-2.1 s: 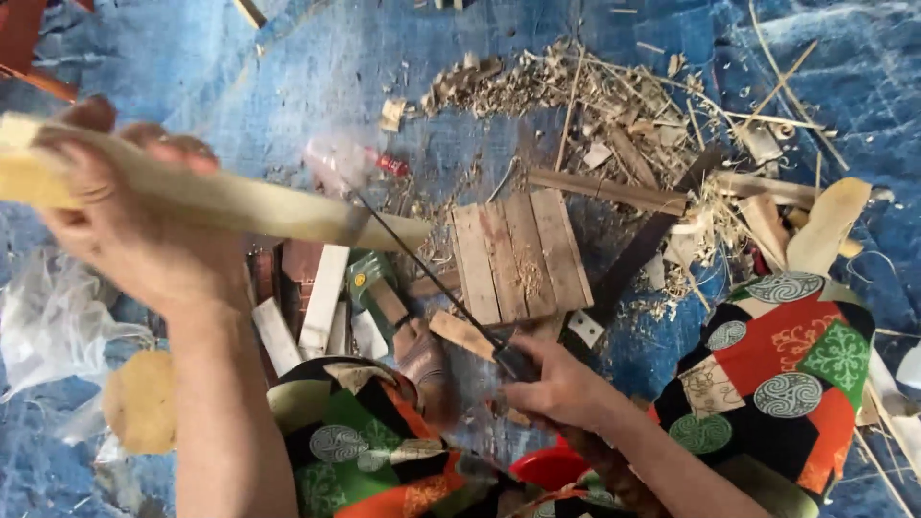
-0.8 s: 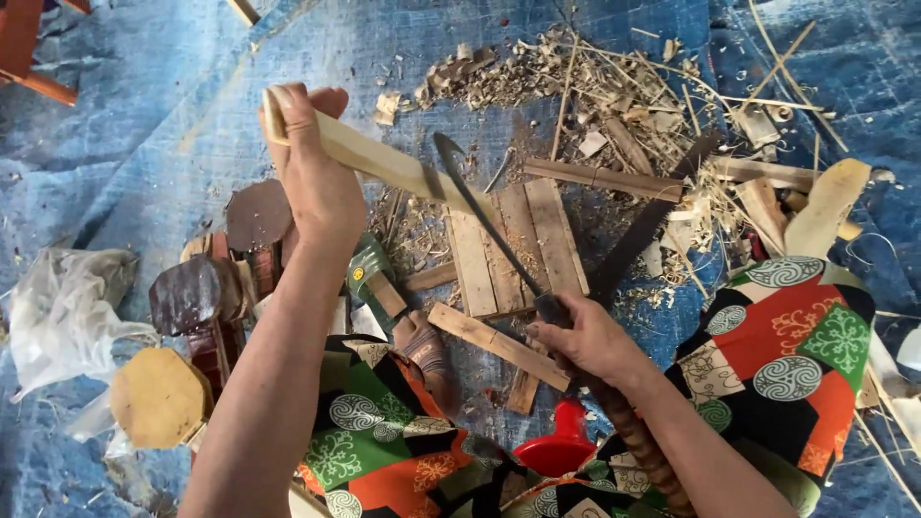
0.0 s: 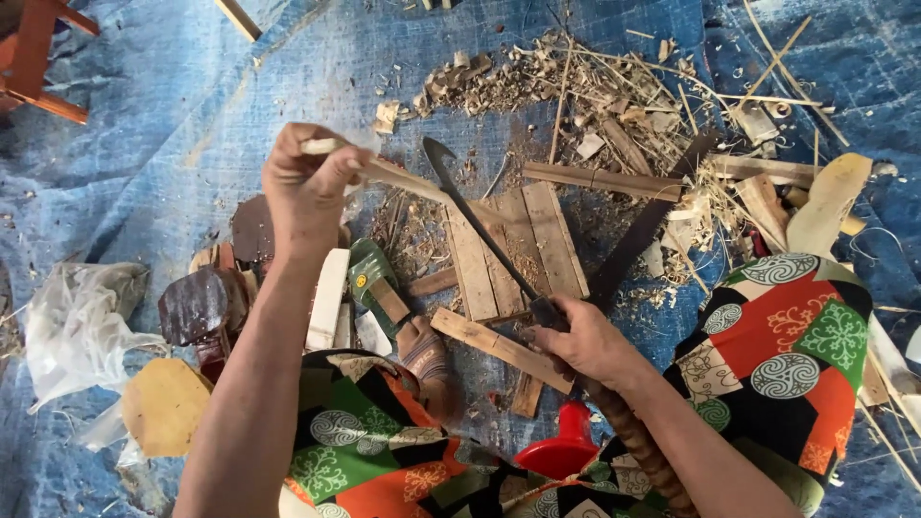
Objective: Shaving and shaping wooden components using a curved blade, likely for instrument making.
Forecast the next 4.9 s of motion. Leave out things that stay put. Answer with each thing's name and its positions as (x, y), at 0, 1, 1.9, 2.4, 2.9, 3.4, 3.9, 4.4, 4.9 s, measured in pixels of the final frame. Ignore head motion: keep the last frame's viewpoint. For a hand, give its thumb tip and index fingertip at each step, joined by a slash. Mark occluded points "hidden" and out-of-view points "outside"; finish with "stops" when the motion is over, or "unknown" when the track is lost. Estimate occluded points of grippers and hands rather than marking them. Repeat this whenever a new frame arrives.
hooked blade with long ribbed handle: (548, 315) (527, 351) (534, 345) (539, 351) (545, 328) (538, 325) stops
curved pale wooden strip: (403, 178) (409, 227) (417, 215) stops
left hand: (361, 151)/(345, 152) (366, 230)/(361, 221) (379, 219)/(370, 201) (386, 215)/(381, 204) (398, 219)/(389, 206) (388, 203)/(378, 193) (395, 218)/(382, 206) stops
right hand: (527, 332)/(536, 327) (506, 377)/(511, 365) (520, 375)/(521, 358) (519, 380)/(525, 359) (523, 347)/(531, 337) stops

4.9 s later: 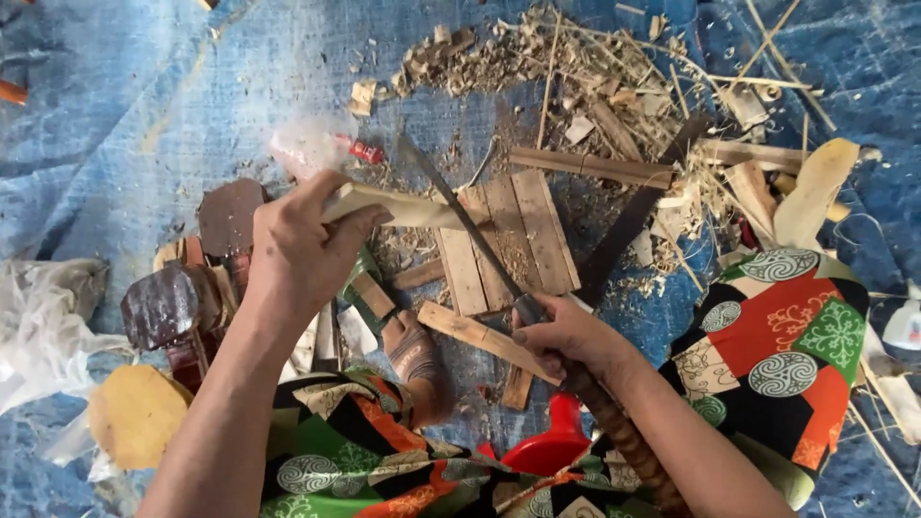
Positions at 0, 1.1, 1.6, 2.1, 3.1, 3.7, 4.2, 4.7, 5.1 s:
hooked blade with long ribbed handle: (530, 312) (536, 317) (541, 321) (546, 323) (543, 339) (543, 325) (541, 322) (541, 324) (529, 330)
left hand: (379, 209)/(368, 197) (383, 208)/(362, 193) (382, 209)/(375, 194) (395, 208)/(382, 194) (385, 203)/(372, 195) (391, 209)/(379, 189) (381, 213)/(366, 195) (383, 214)/(378, 195) (370, 190)/(365, 166)
right hand: (513, 340)/(518, 329) (522, 341)/(530, 334) (524, 346)/(531, 337) (530, 341)/(535, 335) (534, 369)/(525, 344) (523, 354)/(538, 348) (519, 351)/(535, 347) (528, 350)/(539, 347) (514, 360)/(532, 360)

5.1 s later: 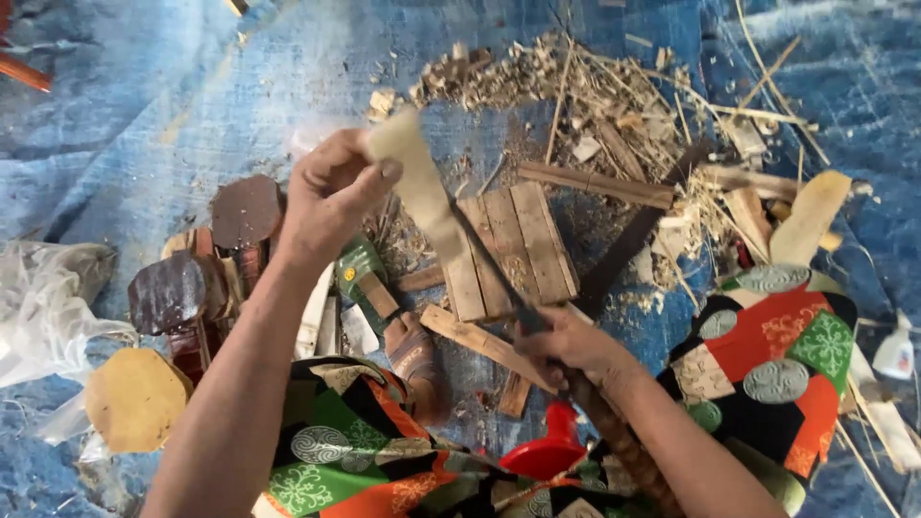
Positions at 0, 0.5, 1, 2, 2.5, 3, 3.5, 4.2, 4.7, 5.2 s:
hooked blade with long ribbed handle: (531, 321) (516, 322) (512, 302) (545, 312) (535, 301) (507, 310) (508, 305) (501, 295) (513, 292) (514, 292)
curved pale wooden strip: (420, 187) (402, 192) (410, 187) (367, 159) (377, 159) (385, 193) (387, 192) (389, 184) (389, 183) (390, 176)
left hand: (399, 170)/(395, 148) (420, 116)/(432, 154) (356, 55)/(387, 73) (303, 75)/(300, 53) (365, 123)/(358, 107) (388, 165)/(368, 160) (377, 160)/(366, 163) (381, 157)/(377, 144) (386, 157)/(380, 138) (381, 147)/(373, 138)
right hand: (515, 349)/(533, 350) (493, 353)/(508, 343) (503, 320)/(507, 313) (531, 341)/(527, 326) (518, 330)/(528, 325) (478, 322)/(503, 324) (492, 330)/(498, 326) (478, 309)/(490, 311) (495, 309)/(510, 300) (497, 303)/(512, 298)

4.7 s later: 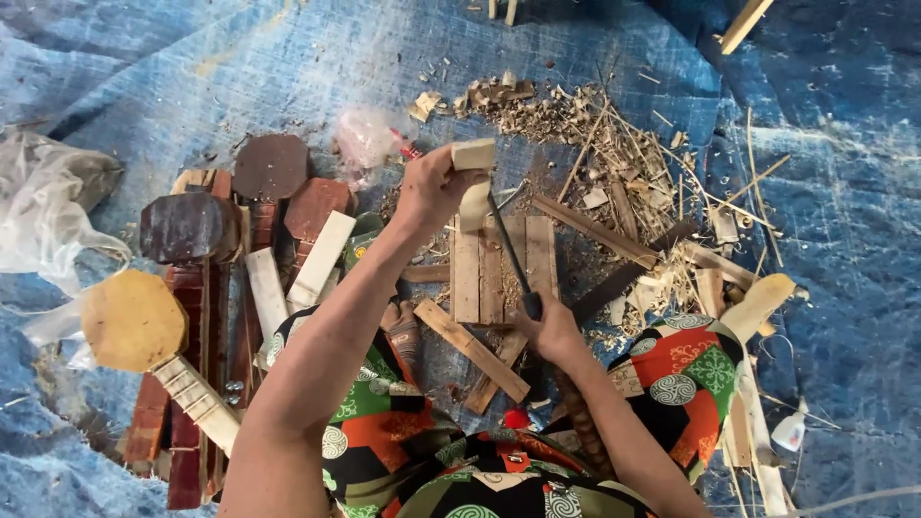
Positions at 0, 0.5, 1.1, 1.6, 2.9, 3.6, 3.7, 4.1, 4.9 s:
hooked blade with long ribbed handle: (532, 305) (536, 304) (545, 305) (537, 311) (531, 309) (531, 320) (526, 318) (534, 315) (549, 314)
curved pale wooden strip: (473, 191) (476, 186) (479, 186) (480, 190) (478, 185) (476, 191) (477, 191) (521, 153) (528, 189)
left hand: (479, 169)/(478, 151) (478, 159)/(471, 148) (484, 160)/(477, 149) (485, 166)/(480, 155) (484, 162)/(475, 162) (503, 172)/(501, 151) (511, 167)/(512, 150) (542, 157)/(538, 149) (564, 147)/(570, 137)
right hand: (515, 316)/(526, 310) (522, 313)/(532, 311) (531, 309)/(542, 313) (524, 322)/(528, 316) (516, 320)/(528, 317) (507, 331)/(520, 333) (504, 332)/(515, 331) (514, 321)/(524, 326) (534, 317)/(539, 319)

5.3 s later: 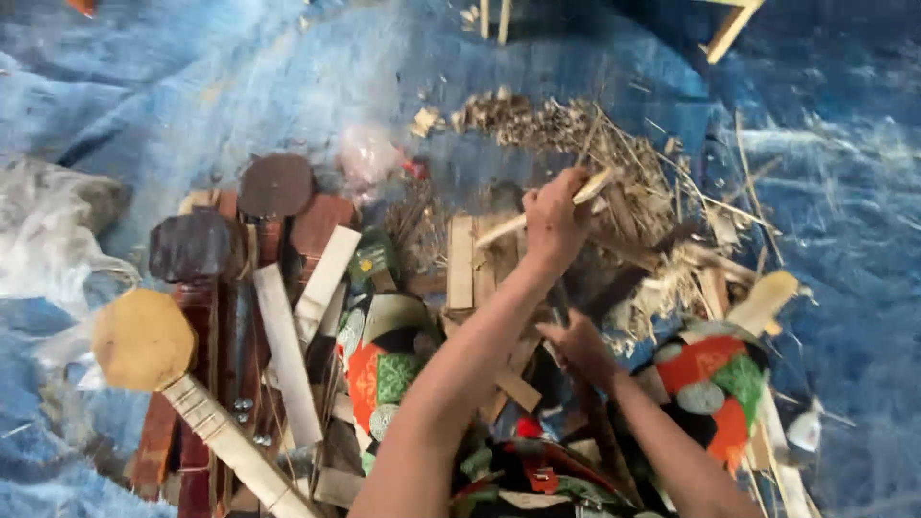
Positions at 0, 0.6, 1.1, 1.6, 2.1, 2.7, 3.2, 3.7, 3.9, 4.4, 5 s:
hooked blade with long ribbed handle: (563, 317) (552, 321) (645, 300) (637, 293) (637, 293) (637, 293) (637, 293) (637, 293) (637, 293) (657, 292) (641, 267)
curved pale wooden strip: (540, 213) (449, 158) (433, 135) (433, 118) (410, 112) (410, 121) (513, 160) (738, 228) (770, 252) stops
square block of wooden planks: (486, 263) (486, 263) (486, 263) (517, 244) (525, 234) (530, 246) (536, 231) stops
left hand: (594, 199)/(593, 171) (395, 61)/(404, 68) (392, 78)/(403, 77) (406, 79)/(408, 89) (379, 69)/(389, 78) (365, 51)/(386, 58) (448, 65)/(461, 54) (576, 82)/(573, 40) (587, 97)/(575, 50) (590, 106)/(589, 84) (543, 145)/(529, 124)
right hand: (544, 324)/(553, 327) (532, 347)/(539, 334) (626, 314)/(643, 311) (561, 275)/(580, 278) (574, 273)/(568, 275) (564, 258)/(589, 242) (567, 233)/(552, 242) (740, 259)/(735, 279) (777, 265)/(795, 263) (626, 303)/(647, 282) (625, 281)/(640, 259)

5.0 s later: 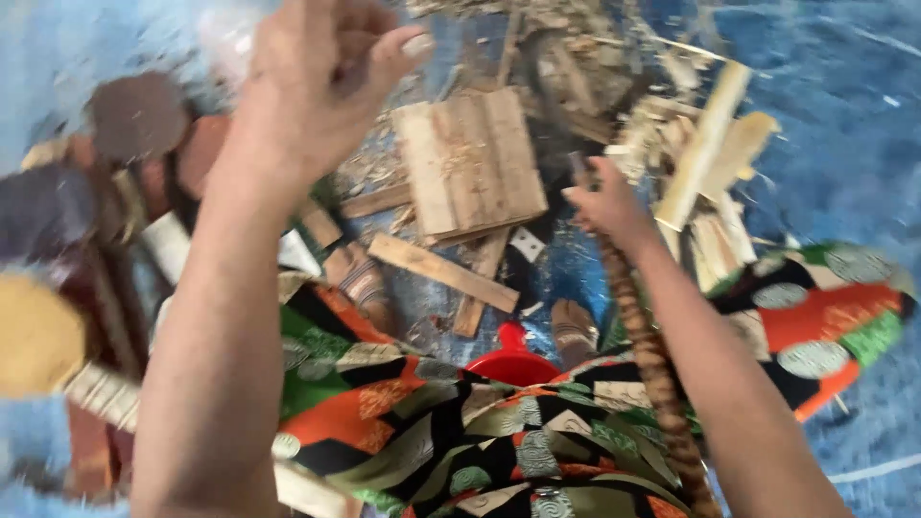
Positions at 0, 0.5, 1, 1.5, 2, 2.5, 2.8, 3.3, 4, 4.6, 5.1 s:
hooked blade with long ribbed handle: (584, 180) (502, 151) (633, 198) (651, 193) (627, 146) (636, 125) (683, 138) (726, 128) (697, 134) (696, 139) (690, 141)
pale wooden fretboard slat: (168, 249) (168, 249) (168, 249) (175, 297) (163, 309) (35, 214) (14, 76) (424, 101) (259, 9) outside (362, 73)
left hand: (412, 44)/(380, 14) outside (198, 434)/(195, 435) (263, 353)/(214, 374) (251, 349)/(229, 365) (65, 358)/(143, 304) outside/(101, 197) (353, 218)/(407, 211) (240, 25)/(274, 6) (383, 78)/(360, 66) (395, 97)/(380, 88)
right hand: (571, 194)/(583, 164) (551, 165)/(539, 139) (619, 106)/(605, 95) (646, 116)/(632, 101) (617, 114)/(615, 100) (621, 137)/(624, 124) (634, 158)/(634, 146) (656, 159)/(657, 145) (649, 166)/(651, 158) (643, 169)/(650, 159) (640, 166)/(649, 158)

